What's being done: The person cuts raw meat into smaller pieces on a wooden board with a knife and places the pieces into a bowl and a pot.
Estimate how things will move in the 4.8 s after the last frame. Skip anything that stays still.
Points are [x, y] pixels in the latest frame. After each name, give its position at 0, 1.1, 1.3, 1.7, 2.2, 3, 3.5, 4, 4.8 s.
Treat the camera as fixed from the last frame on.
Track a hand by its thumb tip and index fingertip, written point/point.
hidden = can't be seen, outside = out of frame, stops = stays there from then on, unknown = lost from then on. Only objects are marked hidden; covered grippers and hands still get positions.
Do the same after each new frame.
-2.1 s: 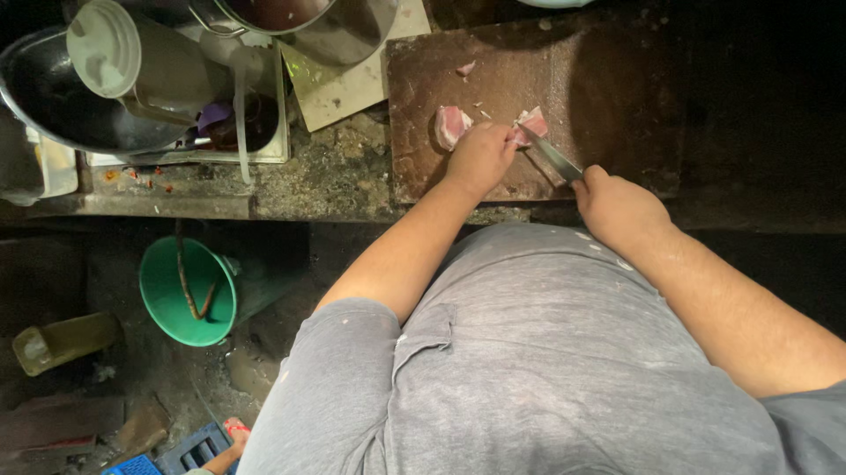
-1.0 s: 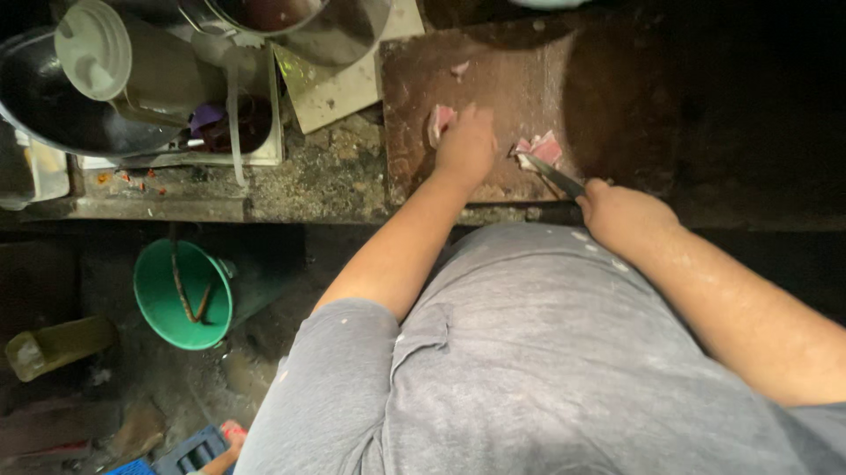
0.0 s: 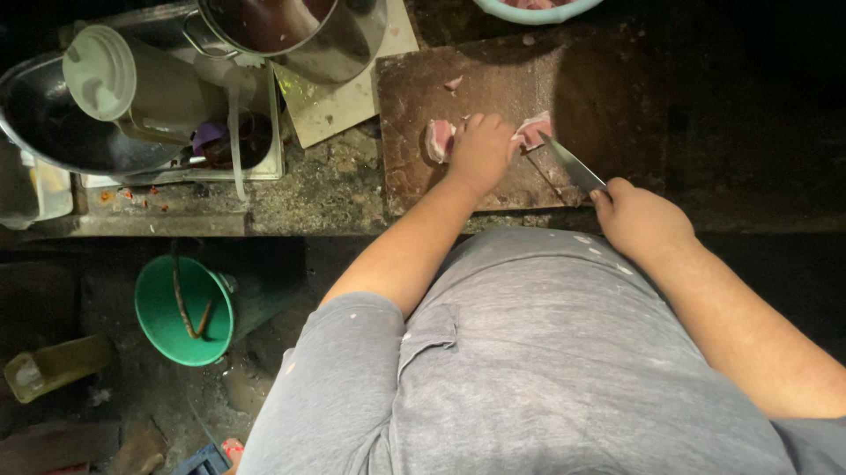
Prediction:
kitchen knife with blue handle: [582, 173] [572, 165] [571, 162] [571, 158] [524, 120] [607, 173] [574, 160] [560, 150] [554, 159]
left hand: [520, 143]/[511, 133] [538, 143]/[522, 135] [536, 142]/[523, 133] [533, 145]/[525, 134] [527, 141]/[518, 136] [538, 128]/[536, 111] [520, 135]/[512, 119] [523, 129]/[513, 127] [510, 126]/[518, 119]
right hand: [597, 194]/[613, 204] [586, 189]/[602, 199] [587, 188]/[603, 199] [585, 180]/[601, 191] [546, 146]/[552, 147] [619, 198]/[631, 206] [586, 184]/[603, 192] [575, 176]/[590, 184] [570, 177]/[584, 181]

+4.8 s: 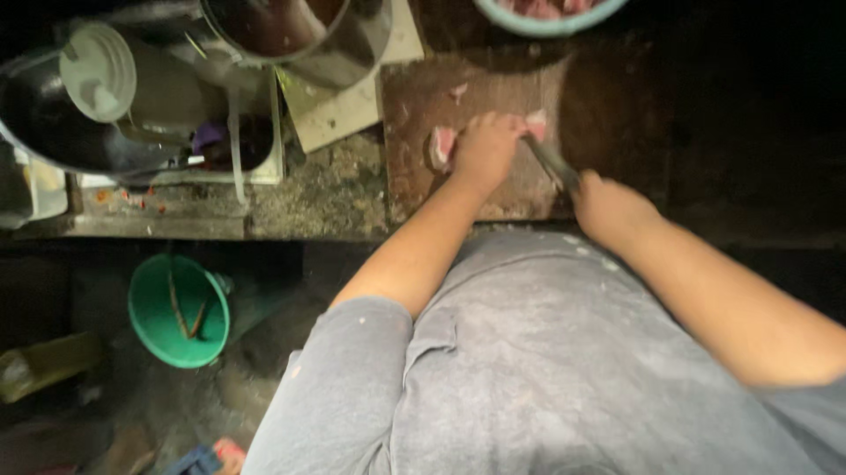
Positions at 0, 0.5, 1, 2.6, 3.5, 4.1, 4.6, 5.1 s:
kitchen knife with blue handle: [560, 170] [599, 193] [567, 172] [598, 211] [590, 204] [604, 198] [588, 179] [514, 174]
pink piece of raw meat: [533, 125] [536, 136] [523, 142] [497, 95] [500, 71] hidden hidden hidden
left hand: [517, 134]/[525, 127] [537, 140]/[533, 127] [531, 143]/[521, 142] [495, 105]/[504, 98] [520, 65]/[513, 56] [453, 86]/[443, 70] [462, 154]/[454, 133] [435, 133]/[429, 112]
right hand: [575, 189]/[589, 193] [612, 215]/[626, 220] [581, 194]/[598, 202] [612, 230]/[625, 234] [606, 224]/[619, 228] [610, 228]/[626, 215] [600, 215]/[613, 189] [536, 197]/[542, 181]

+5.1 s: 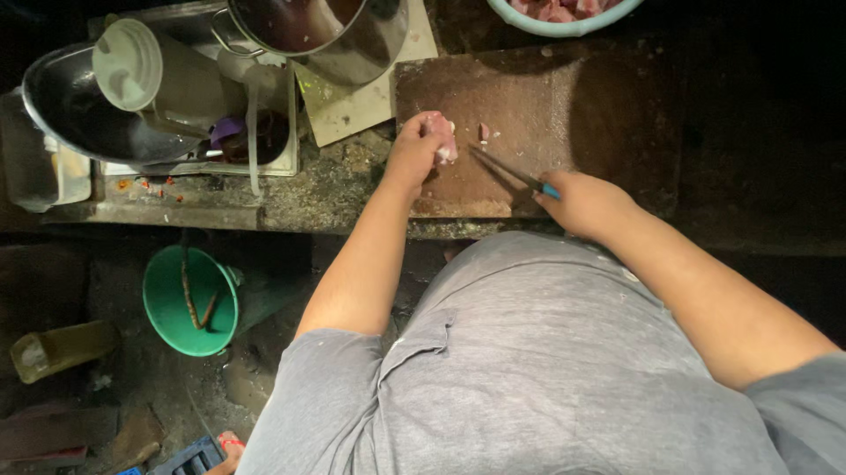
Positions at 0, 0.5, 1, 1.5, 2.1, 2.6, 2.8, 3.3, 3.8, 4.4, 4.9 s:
kitchen knife with blue handle: [521, 175] [571, 167] [583, 182] [584, 181] [558, 172] [544, 166] [541, 160] [510, 130] [503, 133] [569, 198] [543, 171]
raw meat chunk with white fat: [442, 137] [500, 151] [516, 158] [508, 137] [508, 143] [508, 136] [508, 137] [501, 136] [502, 138] [490, 140] [499, 149]
small oval meat scrap: [484, 131] [526, 105] stops
left hand: [444, 135]/[439, 115] [493, 139]/[484, 135] [504, 169]/[515, 145] [519, 146]/[508, 125] [504, 170]/[510, 147] [519, 164]/[511, 144] [518, 164]/[510, 141] [512, 164]/[507, 139] [506, 166]/[507, 143] [484, 152]/[475, 134] [496, 153]/[482, 139]
right hand: [542, 197]/[549, 183] [585, 200]/[601, 183] [594, 215]/[611, 197] [593, 214]/[608, 201] [573, 197]/[587, 201] [560, 192]/[573, 195] [558, 192]/[571, 193] [529, 158]/[540, 158] [523, 163]/[533, 162] [594, 221]/[605, 222] [558, 195]/[571, 194]

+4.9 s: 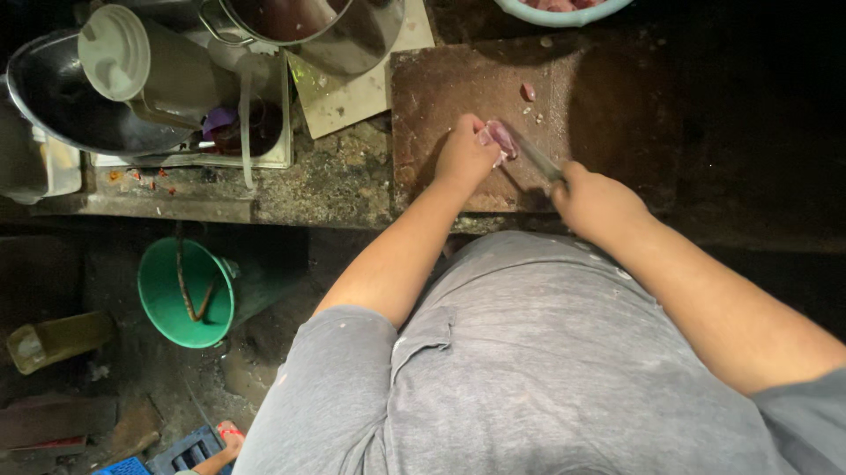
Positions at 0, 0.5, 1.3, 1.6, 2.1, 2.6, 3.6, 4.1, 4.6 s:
kitchen knife with blue handle: [542, 162] [484, 130] [580, 193] [599, 172] [591, 173] [526, 160] [602, 193] [592, 178] [559, 181]
raw meat chunk with white fat: [497, 140] [494, 129] [493, 163] [435, 155] stops
lean slice of raw meat: hidden hidden [508, 137] [524, 132] [514, 130] [514, 130] [512, 160] [512, 148] [518, 145]
left hand: [494, 144]/[480, 129] [493, 151]/[489, 138] [482, 166]/[484, 146] [519, 152]/[525, 128] [504, 147]/[499, 143] [511, 166]/[507, 166] [509, 159]/[511, 150] [514, 156]/[512, 141] [517, 156]/[511, 145]
right hand: [557, 188]/[570, 186] [519, 158]/[519, 149] [598, 216]/[610, 204] [603, 206]/[617, 195] [601, 203]/[608, 188] [545, 176]/[547, 169] [613, 204]/[608, 191] [610, 199]/[611, 186] [574, 200]/[574, 187]

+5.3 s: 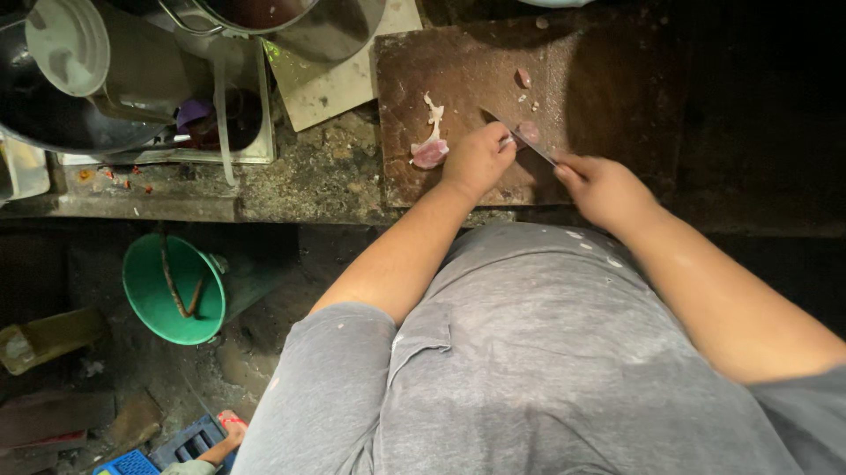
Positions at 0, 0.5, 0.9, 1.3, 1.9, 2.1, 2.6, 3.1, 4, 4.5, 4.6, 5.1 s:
kitchen knife with blue handle: [534, 148] [525, 138] [564, 169] [555, 182] [544, 157] [532, 153] [571, 176] [545, 174] [517, 152] [561, 181] [570, 165] [625, 160]
lean slice of raw meat: [508, 140] [508, 140] [508, 145] [510, 140] [512, 135] [509, 132] [504, 146] [505, 139] [513, 132] [522, 135] [525, 135] [539, 105]
left hand: [514, 144]/[508, 138] [514, 146]/[511, 138] [506, 154]/[498, 145] [499, 152]/[494, 145] [501, 151]/[498, 143] [501, 152]/[497, 144] [498, 152]/[495, 140] [497, 149]/[489, 141] [498, 156]/[490, 145] [477, 144]/[479, 127] [482, 152]/[485, 127] [540, 124]/[538, 83]
right hand: [557, 173]/[556, 159] [548, 161]/[548, 150] [584, 188]/[582, 177] [575, 195]/[573, 184] [561, 176]/[564, 167] [551, 171]/[553, 162] [591, 188]/[592, 183] [563, 193]/[562, 194] [536, 171]/[543, 188] [581, 194]/[584, 197] [588, 186]/[582, 189] [643, 194]/[628, 193]

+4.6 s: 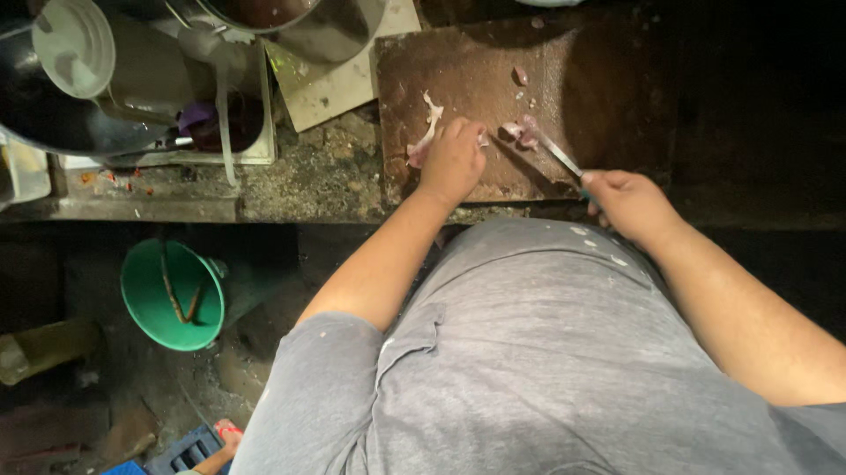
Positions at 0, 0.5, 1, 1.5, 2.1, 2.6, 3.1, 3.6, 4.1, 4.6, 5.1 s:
kitchen knife with blue handle: [567, 161] [621, 154] [619, 172] [614, 169] [611, 166] [621, 167] [604, 169] [632, 161] [553, 164] [487, 134] [525, 163]
raw meat chunk with white fat: [419, 152] [419, 152] [419, 152] [419, 152] [419, 152] [419, 152] [433, 146] [515, 130] [480, 152] [486, 161] [464, 157]
lean slice of raw meat: [522, 133] [534, 104] [498, 95] [514, 45] outside hidden hidden hidden hidden hidden hidden
left hand: [480, 150]/[483, 125] [536, 122]/[533, 83] [507, 102]/[514, 89] [519, 126]/[526, 121] outside [418, 131]/[408, 117] [435, 158]/[435, 134] [526, 125]/[525, 105] [489, 147]/[475, 136] [492, 158]/[484, 149] [468, 151]/[460, 130]
right hand: [585, 181]/[579, 184] [639, 186]/[625, 187] [643, 204]/[631, 197] [637, 200]/[625, 193] [630, 203]/[624, 191] [629, 196]/[639, 188] [616, 191]/[629, 178] [630, 191]/[649, 179] [566, 189]/[581, 186] [526, 160]/[530, 162] [550, 182]/[562, 183]

